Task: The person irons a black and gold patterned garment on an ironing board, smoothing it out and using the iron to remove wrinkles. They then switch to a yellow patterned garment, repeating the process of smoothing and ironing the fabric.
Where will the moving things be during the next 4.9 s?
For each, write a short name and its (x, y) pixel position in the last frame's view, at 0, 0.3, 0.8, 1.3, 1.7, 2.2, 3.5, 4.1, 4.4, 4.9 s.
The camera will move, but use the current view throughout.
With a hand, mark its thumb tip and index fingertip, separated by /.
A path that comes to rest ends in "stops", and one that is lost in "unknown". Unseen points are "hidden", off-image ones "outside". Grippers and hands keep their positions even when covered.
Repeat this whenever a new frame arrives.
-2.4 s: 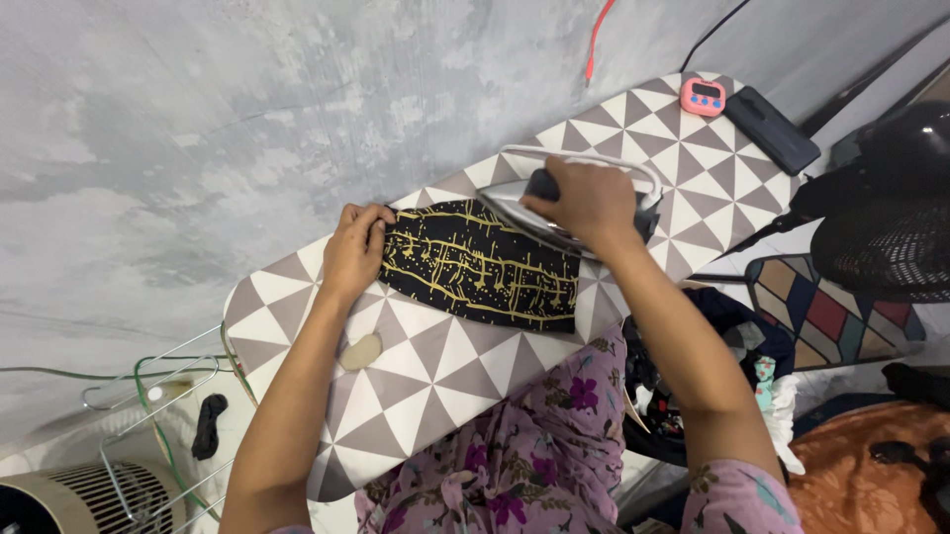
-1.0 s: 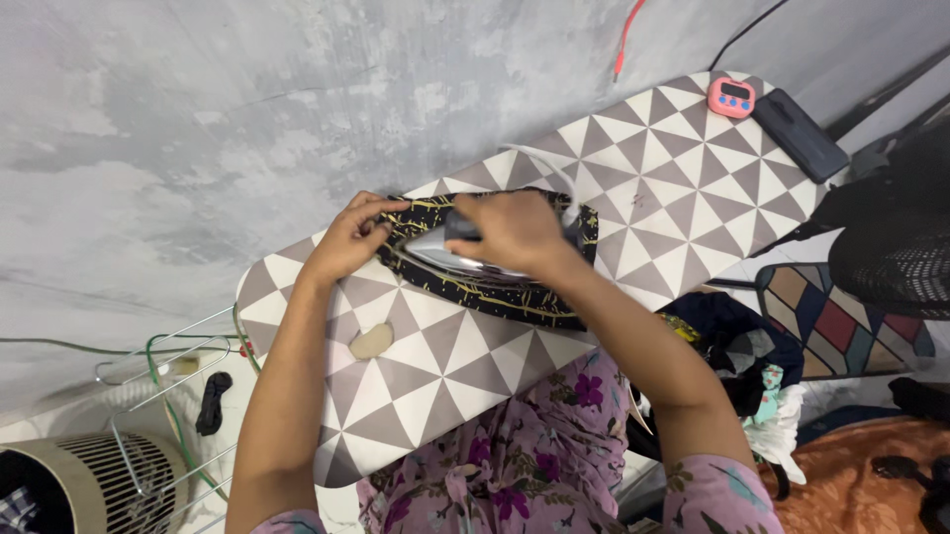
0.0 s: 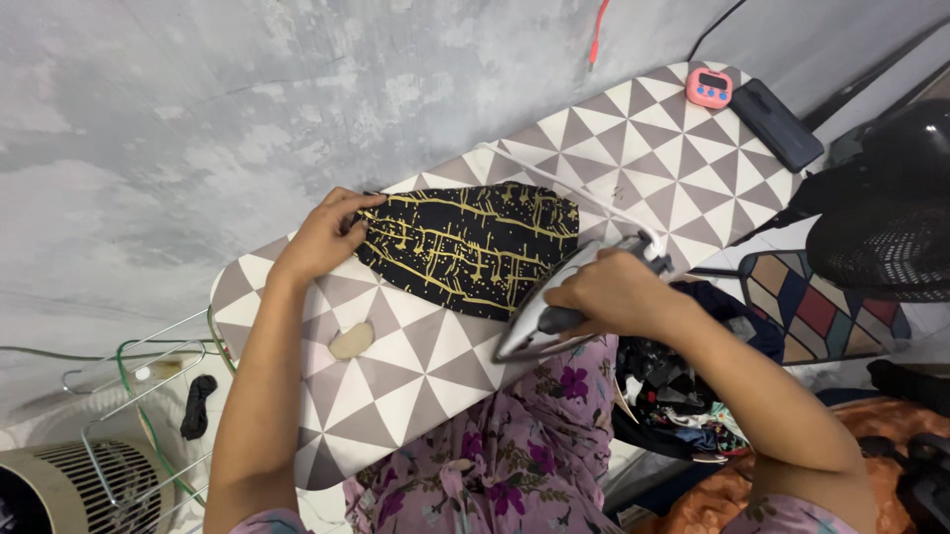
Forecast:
grey electric iron: (576, 300) (603, 245) (662, 141) (671, 144) stops
black and gold patterned garment: (469, 249) (474, 249) (483, 245) (482, 238) (482, 237) (482, 241) (458, 246) (467, 255) (474, 283) (305, 289)
left hand: (366, 229)/(384, 201) (457, 258)/(451, 206) (508, 278)/(502, 222) (548, 261)/(540, 206) (548, 320)/(541, 251) (545, 326)/(546, 267) (443, 298)/(413, 266) (470, 348)/(422, 294) (394, 314)/(451, 317) (276, 334)/(203, 303)
right hand: (568, 332)/(567, 307) (622, 244)/(629, 220) (753, 126)/(715, 142) (746, 195)/(739, 189) (571, 250)/(597, 212) (580, 254)/(606, 215) (529, 262)/(520, 234) (506, 293)/(509, 250) (499, 314)/(499, 246) (364, 325)/(335, 265)

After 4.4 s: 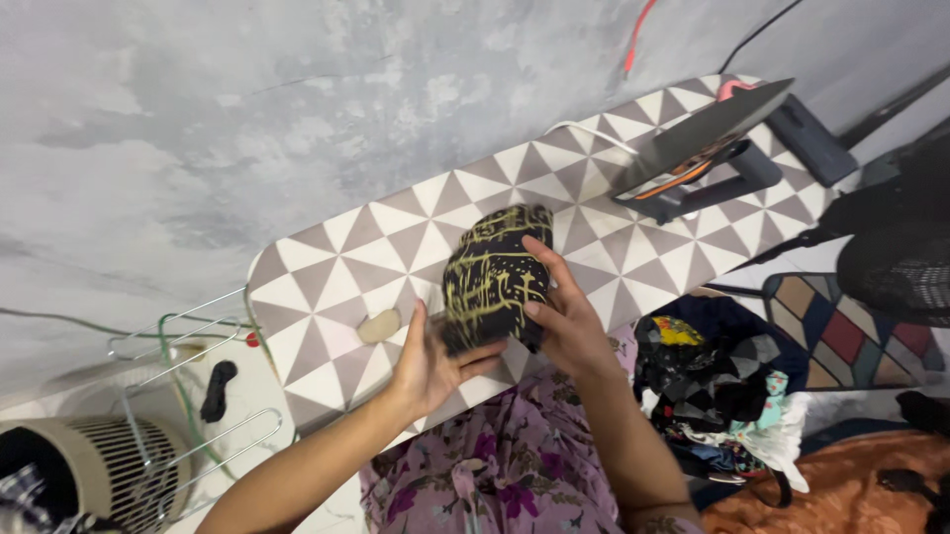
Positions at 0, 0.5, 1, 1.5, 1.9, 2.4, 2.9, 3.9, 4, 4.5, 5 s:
black and gold patterned garment: (496, 279) (330, 270) (338, 315) (352, 316) stops
yellow patterned shorts: (675, 331) (675, 331) (675, 331) (675, 331) (675, 331) (705, 265) (714, 322) (712, 316) (693, 310) (568, 186) (552, 211)
left hand: (416, 301)/(470, 310) (302, 308)/(237, 272) (316, 351)/(243, 297) (594, 258)/(600, 228) (693, 229)/(694, 217) (692, 251)/(694, 235) (694, 295)/(704, 274) (672, 306)/(717, 269) (692, 308)/(712, 265) (567, 160)/(578, 162) (558, 292)/(542, 208)
right hand: (521, 308)/(526, 243) (387, 307)/(365, 246) (415, 339)/(408, 309) (638, 260)/(629, 264) (704, 269)/(690, 279) (696, 251)/(714, 241) (716, 282)/(709, 286) (871, 349)/(827, 319) (874, 325)/(835, 286) (612, 276)/(642, 208) (625, 229)/(639, 195)

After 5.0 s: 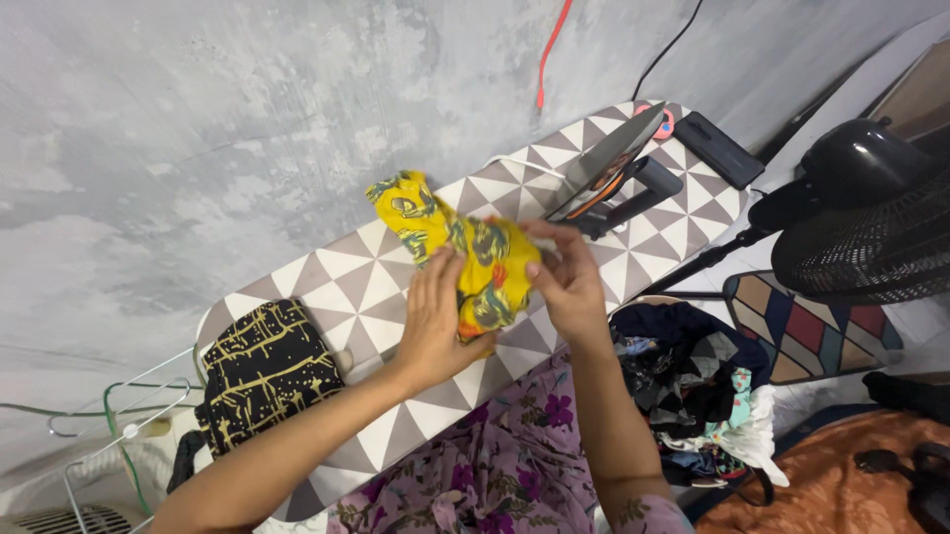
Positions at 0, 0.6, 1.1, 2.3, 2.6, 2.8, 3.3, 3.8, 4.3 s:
yellow patterned shorts: (468, 255) (517, 242) (429, 140) (433, 282) (442, 283) (445, 300) (434, 317) (429, 318) (421, 318)
left hand: (485, 331)/(452, 256) (438, 295)/(421, 236) (283, 108)/(280, 99) (378, 362)/(346, 305) (383, 364)/(378, 316) (378, 384)/(386, 344) (346, 300)/(329, 267) (329, 282)/(320, 274) (312, 283)/(296, 266)
right hand: (527, 266)/(536, 232) (567, 157)/(568, 122) (568, 25)/outside (556, 325)/(564, 314) (562, 350)/(564, 337) (574, 386)/(575, 375) (508, 286)/(510, 262) (543, 298)/(541, 277) (523, 275)/(525, 263)

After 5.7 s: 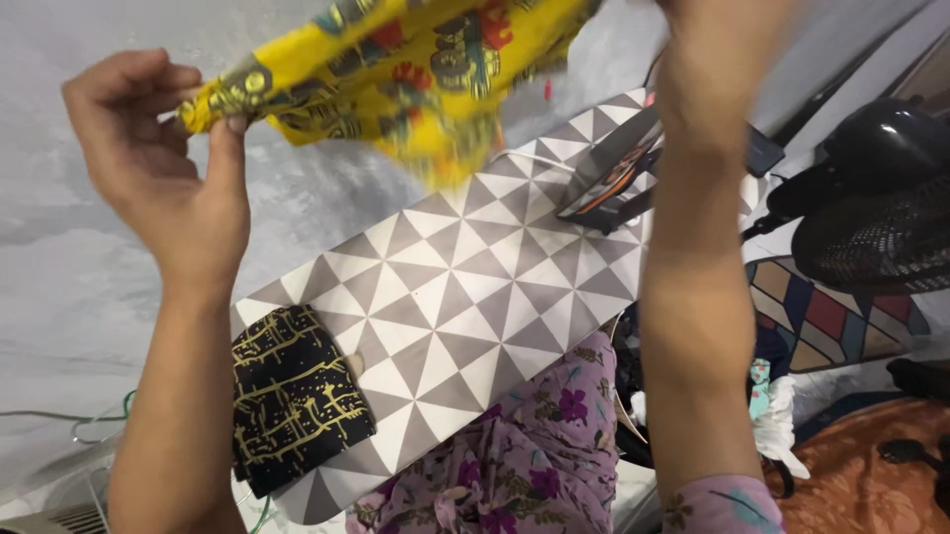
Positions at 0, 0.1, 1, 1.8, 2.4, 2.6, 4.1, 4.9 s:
grey electric iron: (612, 178) (612, 178) (612, 178) (612, 178) (629, 185) (613, 185) (548, 248) (573, 243)
yellow patterned shorts: (416, 74) (437, 93) (456, 281) (462, 283) (459, 281) (455, 281) stops
left hand: (234, 128)/(172, 97) (275, 176)/(249, 150) (416, 363)/(408, 338) (520, 234)/(506, 227) (388, 305)/(357, 274) (384, 313)/(348, 273) (387, 324)/(375, 301) (383, 332)/(379, 298)
right hand: outside/(653, 1) (693, 88)/(702, 98) (573, 339)/(583, 319) (582, 340)/(590, 321) (688, 192)/(681, 186) (681, 170)/(664, 179) (503, 247)/(526, 222) (531, 228)/(558, 211)

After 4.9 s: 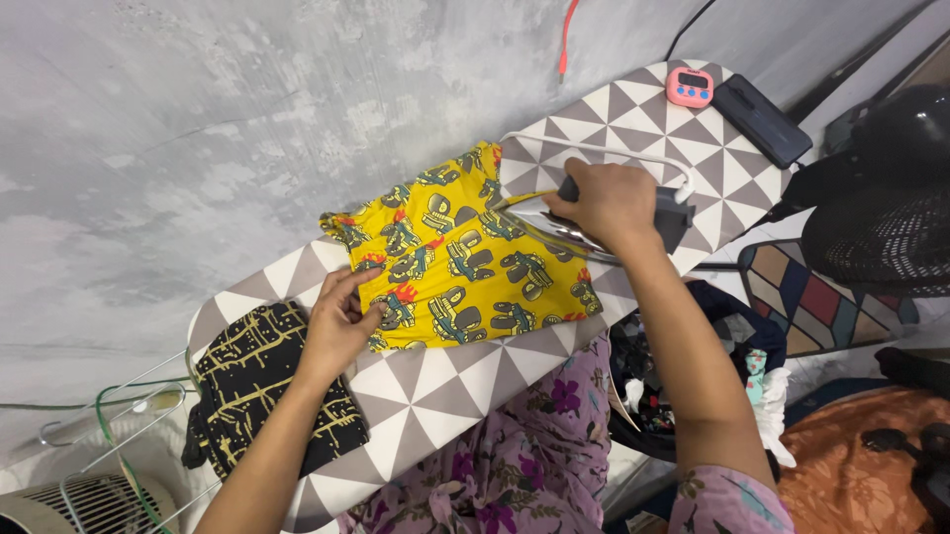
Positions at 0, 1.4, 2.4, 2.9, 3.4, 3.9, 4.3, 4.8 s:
grey electric iron: (597, 223) (495, 244) (571, 224) (549, 224) (517, 228) (559, 214) (546, 215) (476, 235)
yellow patterned shorts: (457, 258) (435, 249) (443, 255) (440, 256) (426, 259) (435, 254) (433, 252) (419, 259)
left hand: (384, 307)/(380, 271) (387, 311)/(374, 262) (387, 311)/(368, 247) (385, 310)/(368, 244) (382, 307)/(361, 245) (378, 304)/(357, 245) (378, 282)/(362, 239) (374, 287)/(349, 235)
right hand: (545, 201)/(575, 183) (448, 255)/(466, 224) (523, 222)/(549, 203) (498, 214)/(521, 193) (462, 230)/(485, 200) (506, 198)/(530, 173) (493, 212)/(518, 188) (418, 237)/(441, 211)

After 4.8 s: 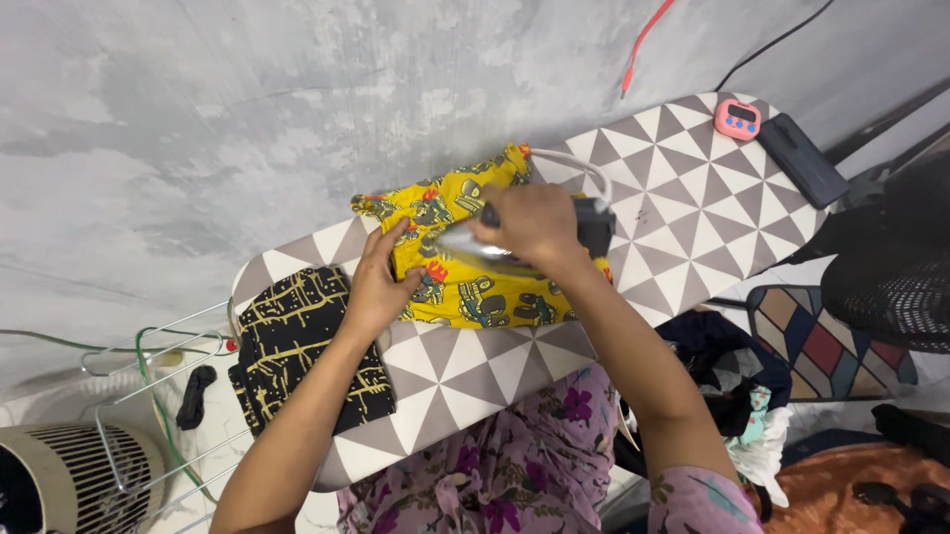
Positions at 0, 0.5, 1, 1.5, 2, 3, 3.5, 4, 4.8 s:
grey electric iron: (522, 237) (523, 234) (503, 234) (567, 229) (584, 238) (547, 239) (591, 227) (524, 243) (521, 246)
left hand: (420, 273)/(404, 219) (419, 272)/(401, 218) (418, 272)/(400, 218) (418, 274)/(400, 221) (418, 275)/(400, 222) (427, 297)/(393, 219) (420, 281)/(403, 221) stops
right hand: (471, 230)/(496, 209) (472, 222)/(498, 201) (444, 226)/(473, 206) (515, 204)/(547, 189) (535, 233)/(558, 213) (496, 232)/(519, 203) (543, 203)/(574, 189) (475, 247)/(499, 215) (475, 260)/(494, 234)

